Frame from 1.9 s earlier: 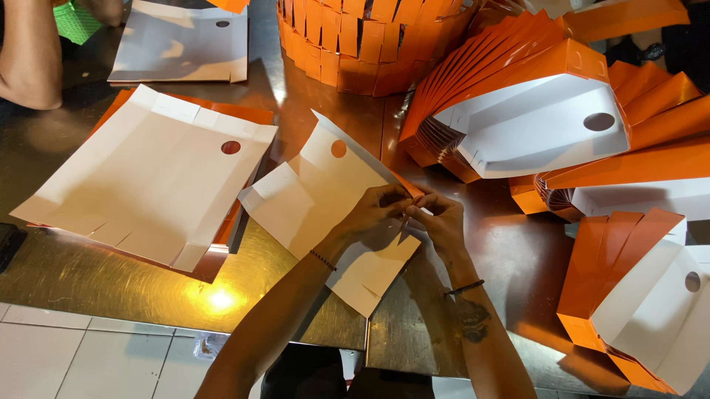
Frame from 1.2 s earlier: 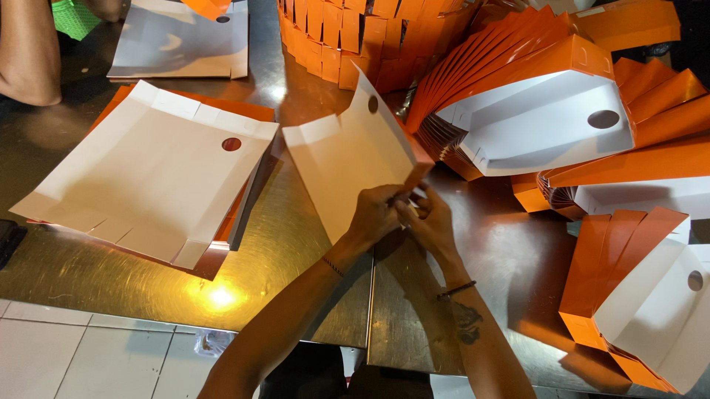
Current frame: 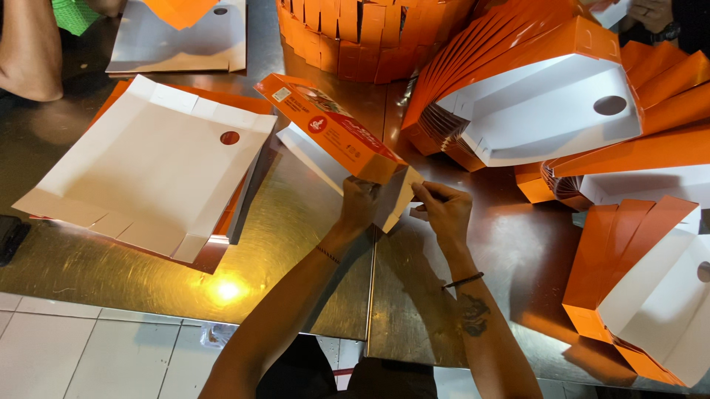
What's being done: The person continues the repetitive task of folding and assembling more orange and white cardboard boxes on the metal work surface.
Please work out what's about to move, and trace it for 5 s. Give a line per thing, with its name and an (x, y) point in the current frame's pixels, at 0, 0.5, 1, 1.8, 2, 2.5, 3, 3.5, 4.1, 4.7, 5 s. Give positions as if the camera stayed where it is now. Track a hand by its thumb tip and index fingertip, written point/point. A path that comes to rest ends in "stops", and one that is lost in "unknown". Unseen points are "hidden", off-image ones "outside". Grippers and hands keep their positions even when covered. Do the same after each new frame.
orange and white cardboard box: (338, 142) (349, 145) (342, 153) (417, 106) (435, 102) (385, 121) (377, 127) (384, 124) (367, 123) (361, 130) (362, 133)
left hand: (386, 178)/(392, 181) (416, 189)/(399, 209) (403, 195)/(392, 203) (407, 210)/(415, 186) (408, 182)/(406, 184) (410, 194)/(413, 191) (414, 190)/(418, 191) (417, 192)/(415, 188) (413, 189)/(411, 184) (407, 189)/(403, 192) (409, 191)/(395, 188)
right hand: (411, 191)/(416, 192) (426, 186)/(421, 188) (409, 198)/(415, 200) (429, 185)/(450, 173) (433, 184)/(463, 168) (420, 188)/(440, 183) (419, 187)/(430, 183) (425, 185)/(427, 188) (410, 198)/(410, 195) (402, 205)/(409, 200) (400, 205)/(414, 201)

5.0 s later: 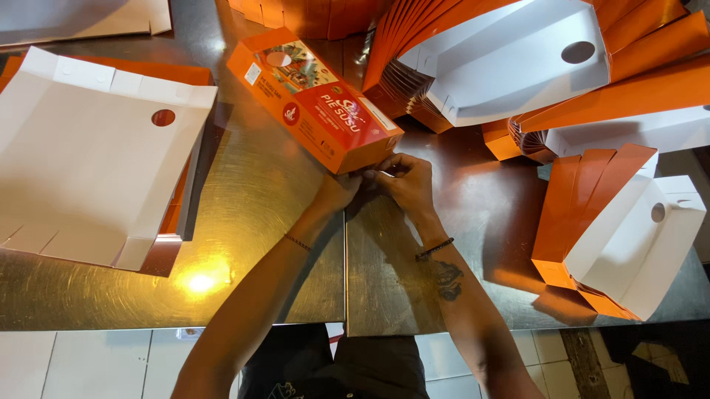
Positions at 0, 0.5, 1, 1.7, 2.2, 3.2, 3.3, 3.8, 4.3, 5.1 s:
orange and white cardboard box: (316, 102) (356, 135) (345, 73) (312, 105) (311, 126) (304, 138) (304, 137) (298, 147) (300, 153) (312, 143)
left hand: (374, 162)/(360, 159) (322, 149)/(320, 152) (371, 156)/(370, 149) (388, 163)/(377, 150) (353, 153)/(361, 150) (365, 167)/(384, 150) (369, 167)/(386, 154) (375, 165)/(377, 162) (375, 173)/(377, 176) (370, 188)/(373, 178)
right hand: (366, 179)/(380, 173) (415, 155)/(440, 136) (366, 192)/(382, 131) (384, 170)/(388, 135) (386, 161)/(390, 154) (384, 162)/(382, 166) (383, 162)/(383, 166) (379, 170)/(383, 168) (368, 187)/(384, 182) (371, 173)/(384, 147)

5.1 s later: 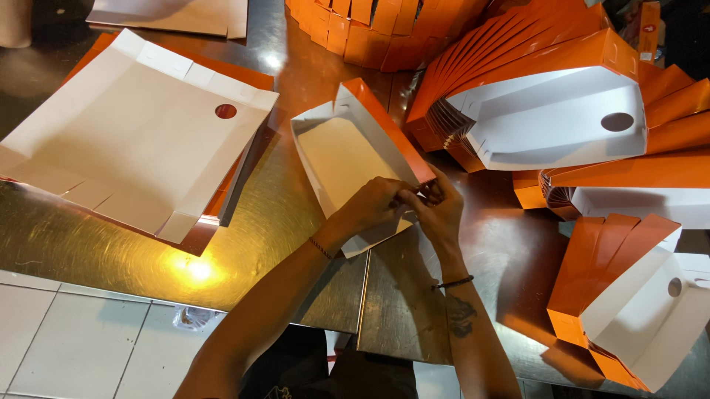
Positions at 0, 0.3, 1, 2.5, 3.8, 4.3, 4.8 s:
orange and white cardboard box: (357, 158) (357, 146) (364, 151) (342, 163) (340, 162) (345, 164) (376, 146)
left hand: (403, 210)/(408, 202) (393, 198)/(406, 192) (413, 235)/(419, 193) (396, 185)/(400, 188) (395, 194)/(394, 200) (404, 207)/(393, 213) (423, 254)/(436, 191)
right hand: (406, 197)/(423, 174) (394, 198)/(409, 182) (404, 197)/(418, 182) (405, 196)/(404, 193) (397, 205)/(398, 204) (402, 207)/(406, 206) (425, 199)/(443, 171)

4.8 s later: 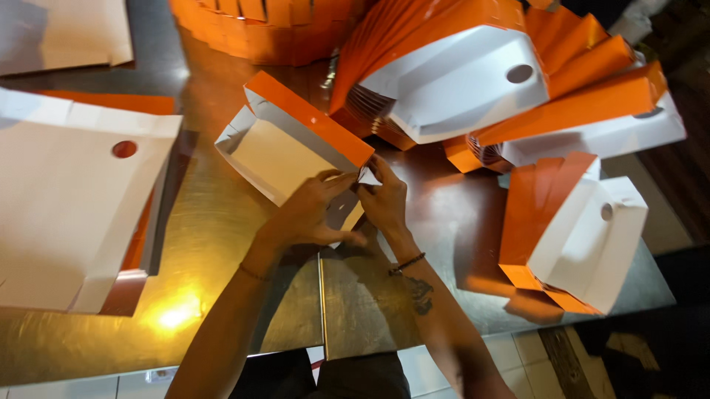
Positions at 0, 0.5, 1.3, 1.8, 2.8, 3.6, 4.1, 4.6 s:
orange and white cardboard box: (291, 150) (344, 117) (294, 106) (292, 114) (295, 119) (380, 199) (447, 200) (474, 223)
left hand: (362, 249)/(361, 181) (327, 186)/(323, 184) (317, 175)/(318, 183) (344, 177)/(343, 175) (348, 191)/(350, 183) (357, 219)/(354, 192) (382, 310)/(398, 233) (456, 326)/(448, 264)
right hand: (359, 189)/(368, 157) (381, 165)/(406, 146) (351, 185)/(356, 172) (351, 176)/(350, 177) (364, 173)/(375, 156) (357, 196)/(362, 182) (456, 207)/(456, 205) (470, 398)/(460, 341)

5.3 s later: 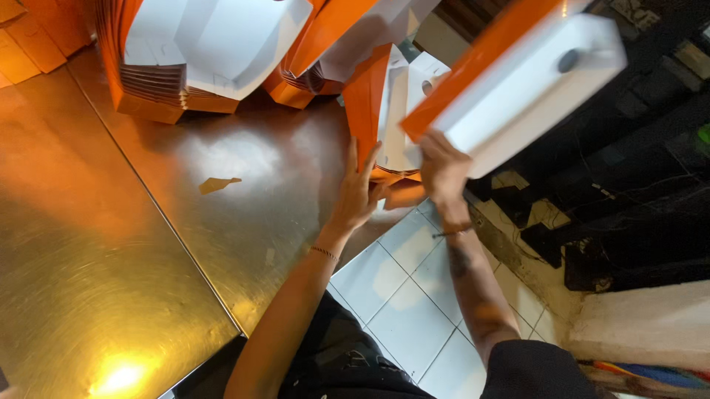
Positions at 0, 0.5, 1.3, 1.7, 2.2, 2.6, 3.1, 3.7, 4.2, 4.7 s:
orange and white cardboard box: (516, 89) (419, 112) stops
left hand: (389, 183)/(381, 144) (333, 226)/(318, 176) outside outside outside (103, 157)/(87, 163) (131, 179)/(128, 169) (154, 181)/(142, 160) (164, 190)/(152, 160) (157, 183)/(148, 162)
right hand: (424, 157)/(412, 159) (378, 188)/(373, 164) (223, 278)/(219, 255) outside (4, 309)/outside (153, 170)/(144, 160) (161, 174)/(164, 179) (162, 167)/(165, 172) (169, 164)/(170, 169) (170, 170)/(174, 167)

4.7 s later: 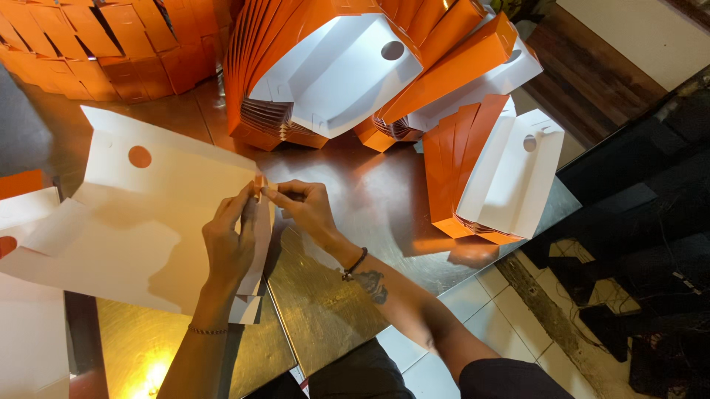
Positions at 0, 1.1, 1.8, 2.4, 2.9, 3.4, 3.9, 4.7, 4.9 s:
orange and white cardboard box: (144, 219) (146, 220) (143, 227) (172, 211) (165, 211) (173, 188) (165, 206) stops
left hand: (257, 209)/(255, 190) (254, 210)/(257, 195) (247, 201)/(250, 199) (267, 214)/(268, 207) (264, 215)/(268, 206) (262, 225)/(258, 219) (236, 210)/(238, 216) (241, 219)/(247, 213) (242, 220)/(248, 204)
right hand: (268, 198)/(270, 194) (264, 202)/(266, 205) (258, 208)/(263, 196) (259, 204)/(274, 173) (249, 222)/(261, 182) (259, 204)/(269, 178) (255, 215)/(264, 201) (255, 209)/(262, 193) (255, 209)/(260, 194)

